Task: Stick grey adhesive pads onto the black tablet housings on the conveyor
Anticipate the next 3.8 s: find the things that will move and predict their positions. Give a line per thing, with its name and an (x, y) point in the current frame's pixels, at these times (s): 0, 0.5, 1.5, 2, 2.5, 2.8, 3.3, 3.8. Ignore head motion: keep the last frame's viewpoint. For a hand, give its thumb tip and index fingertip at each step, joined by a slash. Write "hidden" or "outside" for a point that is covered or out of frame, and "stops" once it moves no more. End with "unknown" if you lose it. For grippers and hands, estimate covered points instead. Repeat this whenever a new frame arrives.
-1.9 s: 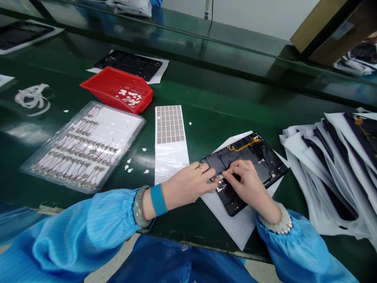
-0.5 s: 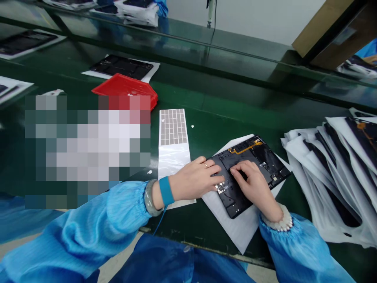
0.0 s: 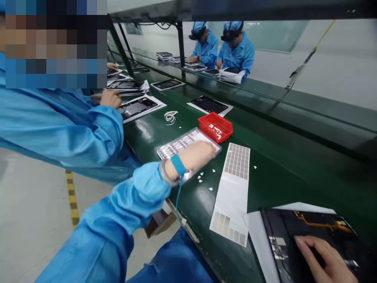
small wired component: hidden hidden (196, 151) (204, 155) (206, 156) (232, 166) (242, 179) (261, 191)
left hand: (211, 157)/(211, 162) (195, 139)/(193, 141) (194, 153)/(194, 155) (204, 155)/(204, 155) (201, 152)/(202, 156) (214, 157)/(219, 156) (241, 179)/(240, 183) (217, 162)/(219, 165)

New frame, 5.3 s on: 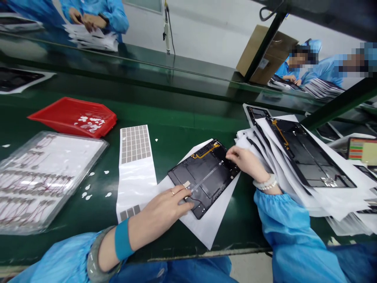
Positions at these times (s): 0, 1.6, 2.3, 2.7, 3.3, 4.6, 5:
black tablet housing: (204, 176) (105, 102) stops
white foam sheet: (207, 224) (80, 99) stops
black tablet housing: (259, 116) (247, 115) (218, 112) (210, 166) (202, 188) (191, 190) (191, 190)
white foam sheet: (247, 114) (233, 109) (196, 96) (182, 138) (196, 232) stops
grey adhesive pad: hidden hidden hidden hidden hidden (134, 206) (178, 187)
right hand: (226, 157)/(227, 159) (230, 113)/(235, 112) (221, 107)/(222, 110) (233, 167)/(223, 163) (201, 194)/(206, 199) (133, 208)/(134, 212) (178, 185)/(182, 190)

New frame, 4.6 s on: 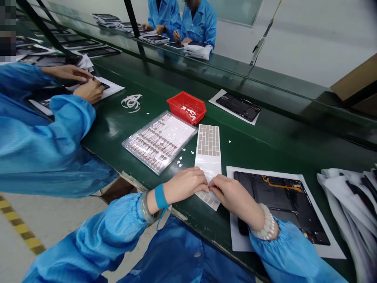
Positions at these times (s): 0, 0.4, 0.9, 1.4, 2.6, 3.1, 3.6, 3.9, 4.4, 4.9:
black tablet housing: (282, 206) (282, 206) (280, 204) (279, 204) (285, 205) (283, 204) (283, 205) (280, 204) (275, 202) (275, 202)
sheet of grey adhesive pads: (209, 161) (208, 162) (219, 162) stops
grey adhesive pad: (209, 187) (252, 192) (244, 195) (243, 194) hidden hidden hidden (244, 196) stops
left hand: (211, 191)/(204, 187) (225, 195)/(225, 189) (234, 199)/(238, 197) (233, 203)/(239, 196) (241, 205)/(245, 196) (242, 207)/(244, 194) (243, 208)/(246, 195) (247, 211)/(250, 194) (161, 139)/(162, 139) (160, 139)/(162, 142)
right hand: (211, 188)/(209, 192) (255, 191)/(256, 198) (249, 192)/(247, 198) (248, 192)/(247, 198) (263, 189)/(258, 193) (262, 189)/(258, 193) (261, 189)/(258, 193) (261, 190)/(258, 194) (261, 196)/(259, 194) (247, 190)/(246, 189)

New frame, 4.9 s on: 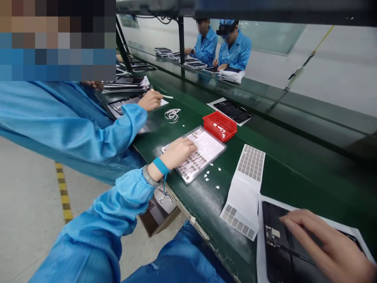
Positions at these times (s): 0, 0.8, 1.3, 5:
small wired component: hidden (220, 168) (241, 184) hidden
left hand: (194, 150)/(195, 153) (219, 169)/(222, 168) (226, 170)/(232, 171) unknown
right hand: (286, 226)/(283, 224) (220, 170)/(218, 176) (246, 188)/(241, 191) unknown

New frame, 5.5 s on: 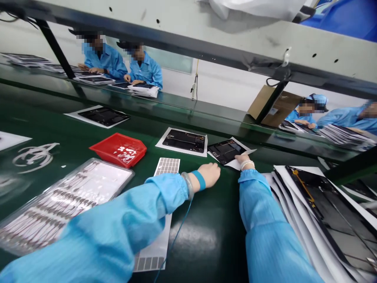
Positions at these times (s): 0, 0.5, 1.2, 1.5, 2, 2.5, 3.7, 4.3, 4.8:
black tablet housing: (227, 150) (227, 152) (220, 183) (221, 234) (215, 252) (204, 254) (214, 238) stops
white foam sheet: (237, 163) (237, 167) (225, 208) outside outside outside stops
sheet of grey adhesive pads: (159, 216) (159, 216) (159, 216) (159, 216) (159, 216) (155, 204) (156, 198) stops
left hand: (217, 178)/(216, 175) (224, 167)/(225, 165) (217, 203)/(214, 201) (188, 209)/(198, 213) (121, 244)/(133, 229) (119, 251)/(125, 228) (178, 247)/(185, 241) stops
right hand: (235, 151)/(236, 151) (235, 159)/(233, 160) (233, 188)/(230, 184) (231, 244)/(233, 273) outside outside (195, 228)/(198, 237) stops

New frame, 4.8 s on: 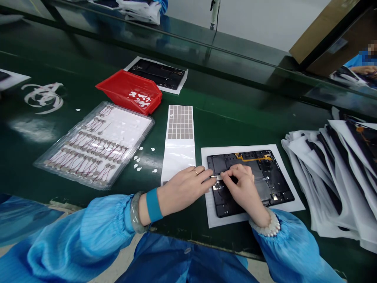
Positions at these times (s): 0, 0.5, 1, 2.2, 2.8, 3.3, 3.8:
left hand: (209, 186)/(213, 182) (208, 187)/(213, 182) (212, 188)/(217, 180) (216, 185)/(217, 174) (218, 192)/(219, 179) (217, 191)/(219, 179) (215, 191)/(219, 177)
right hand: (222, 174)/(222, 181) (222, 174)/(222, 181) (232, 170)/(229, 175) (234, 169)/(233, 173) stops

